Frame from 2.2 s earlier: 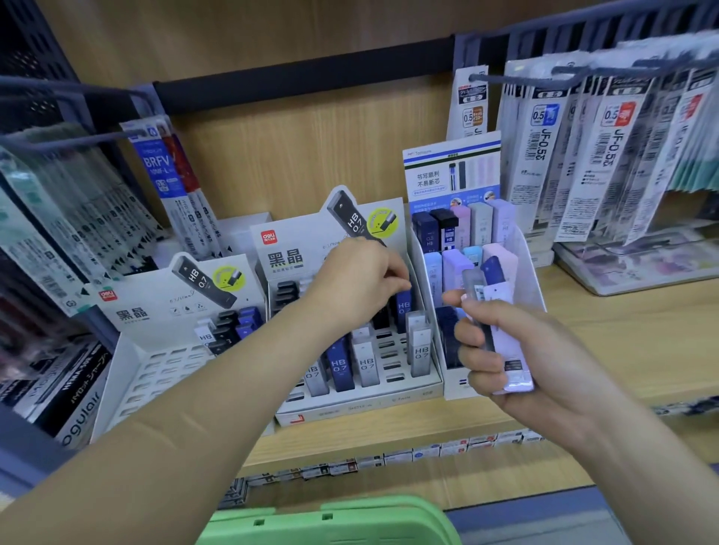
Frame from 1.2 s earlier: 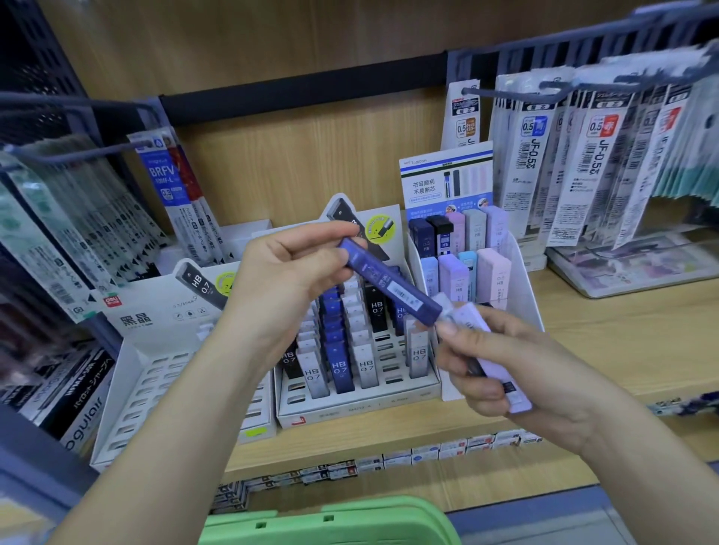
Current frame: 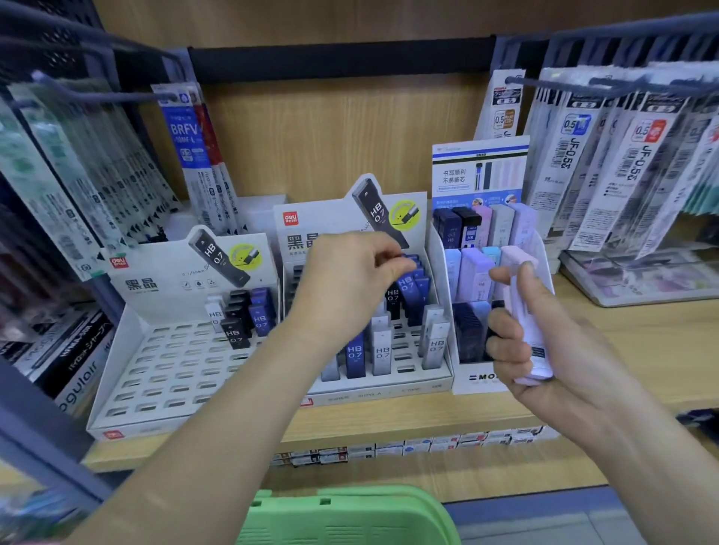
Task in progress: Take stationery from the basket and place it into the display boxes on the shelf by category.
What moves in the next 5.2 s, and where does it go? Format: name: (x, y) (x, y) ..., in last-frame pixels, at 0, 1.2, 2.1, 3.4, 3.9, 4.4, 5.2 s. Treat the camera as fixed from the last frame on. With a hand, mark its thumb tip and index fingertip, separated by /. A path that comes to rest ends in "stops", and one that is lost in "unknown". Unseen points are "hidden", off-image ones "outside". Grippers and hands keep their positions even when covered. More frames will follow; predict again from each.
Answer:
blue HB pencil lead case: (411, 298) hidden (424, 289) stops
lavender pencil lead case: (528, 317) (491, 327) (391, 291) (501, 216) (530, 221) stops
grey HB pencil lead case: hidden hidden (466, 345) (593, 325) (609, 324) (595, 310) (533, 271)
pink pencil lead case: hidden hidden hidden (599, 358) (618, 367) (612, 356) (578, 314)
left hand: (414, 257)/(404, 261) (512, 327)/(477, 315) (360, 281)/(362, 266) (487, 191)/(501, 176) (530, 197)/(532, 185) (520, 199)/(537, 195) (570, 309)/(531, 353)
right hand: (520, 260)/(492, 272) (489, 276)/(462, 276) (407, 328)/(427, 315) (584, 290)/(579, 277) (606, 285)/(602, 266) (603, 276)/(584, 256) (556, 271)/(521, 272)

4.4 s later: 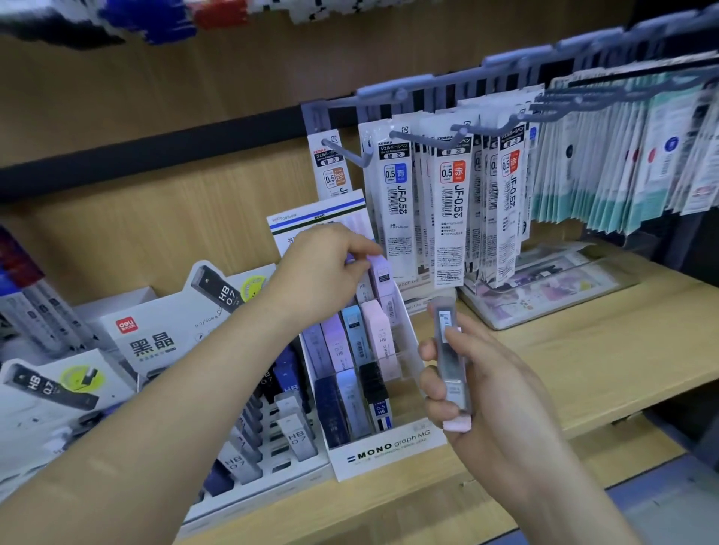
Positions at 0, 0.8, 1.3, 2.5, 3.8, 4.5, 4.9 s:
grey HB pencil lead case: (451, 360) (346, 351) (182, 374) (282, 391) (293, 416) stops
pink pencil lead case: (457, 420) (380, 402) (350, 408) (360, 411) (333, 435) (382, 350) (386, 374)
left hand: (363, 256)/(382, 246) (341, 414)/(340, 458) (144, 345)/(145, 325) (270, 371)/(287, 353) (307, 403)/(319, 367) (369, 324)/(357, 321) (397, 338)/(392, 332)
right hand: (436, 331)/(419, 310) (344, 360)/(331, 357) (321, 378)/(303, 356) (343, 391)/(323, 372) (326, 414)/(301, 417) (450, 347)/(433, 360) (451, 381)/(436, 379)

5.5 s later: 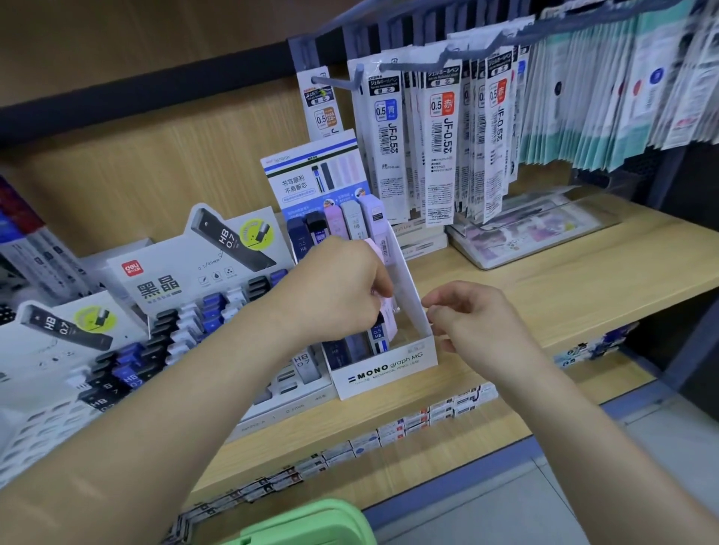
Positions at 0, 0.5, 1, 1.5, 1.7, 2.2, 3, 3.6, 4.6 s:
pink pencil lead case: (385, 309) (392, 325) (385, 314) stops
left hand: (373, 290)/(394, 294) (389, 291)/(393, 297) (226, 444)/(240, 444) outside outside outside outside outside outside
right hand: (429, 308)/(417, 307) (432, 310)/(418, 307) (344, 392)/(340, 409) outside outside outside outside outside outside

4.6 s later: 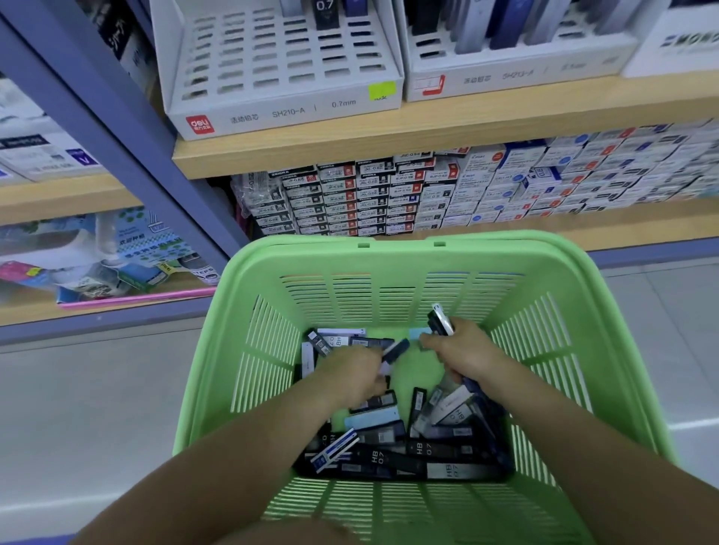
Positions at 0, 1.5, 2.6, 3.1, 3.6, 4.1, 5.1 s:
bunch of pencil lead cases: (442, 324) outside outside outside outside outside outside
left hand: (379, 375)/(373, 364) outside outside outside outside outside outside
right hand: (418, 334)/(434, 340) outside outside outside outside outside outside

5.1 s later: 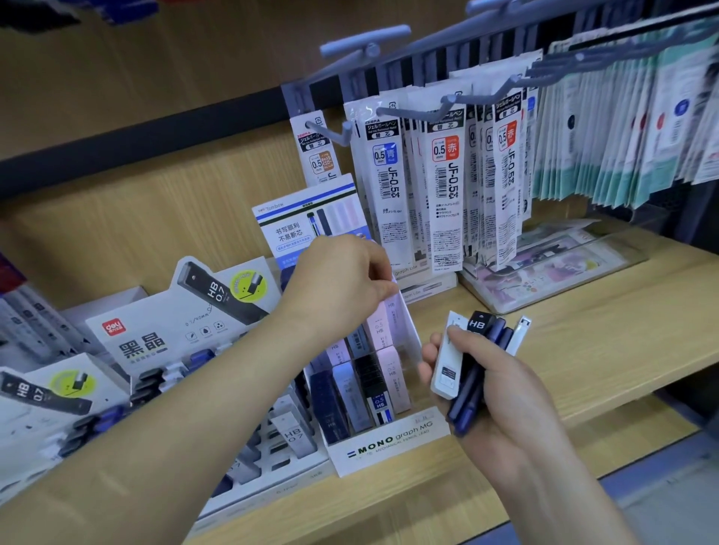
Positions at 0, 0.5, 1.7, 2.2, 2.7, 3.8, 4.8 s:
pale grey pencil lead case: (451, 355) (439, 341) (269, 309) (379, 314) (396, 328) (345, 263) (354, 274)
black HB pencil lead case: (475, 340) (474, 335) (446, 348) (439, 347) (477, 354) (473, 346) (416, 334)
blue HB pencil lead case: (477, 376) (461, 383) (456, 383) (452, 385) (488, 387) (481, 384) (454, 395)
bunch of pencil lead cases: (491, 367) (484, 366) (471, 376) (466, 375) (501, 379) (498, 374) (471, 385)
left hand: (400, 280)/(391, 282) (470, 365)/(438, 340) (253, 288)/(256, 270) (353, 302)/(363, 269) (403, 297)/(378, 305) (338, 228)/(329, 228) (360, 242)/(360, 244)
right hand: (439, 327)/(429, 333) (436, 316)/(416, 324) (418, 358)/(412, 340) (402, 345)/(413, 339) (447, 340)/(451, 344) (447, 356)/(437, 333) (422, 332)/(396, 345)

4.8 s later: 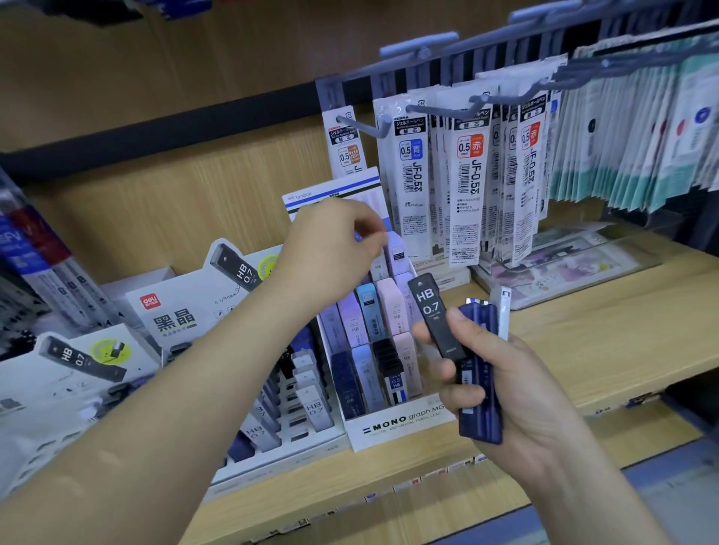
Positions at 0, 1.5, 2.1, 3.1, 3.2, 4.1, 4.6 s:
black HB pencil lead case: (436, 317) (84, 458) hidden hidden hidden (86, 459) (86, 459)
blue HB pencil lead case: (470, 374) outside outside (119, 399) (155, 410) (64, 440) (87, 398)
bunch of pencil lead cases: (486, 365) outside outside (309, 427) (312, 424) (281, 427) (345, 371)
left hand: (384, 231)/(383, 233) (69, 444)/(92, 421) (50, 486)/(85, 461) (134, 352)/(118, 346) (156, 356)/(150, 346) (57, 370)/(59, 377) (75, 346)/(75, 336)
right hand: (443, 314)/(416, 327) outside/(61, 539) (36, 537)/outside (274, 401)/(261, 418) (279, 392)/(268, 417) (235, 434)/(253, 427) (290, 381)/(331, 362)

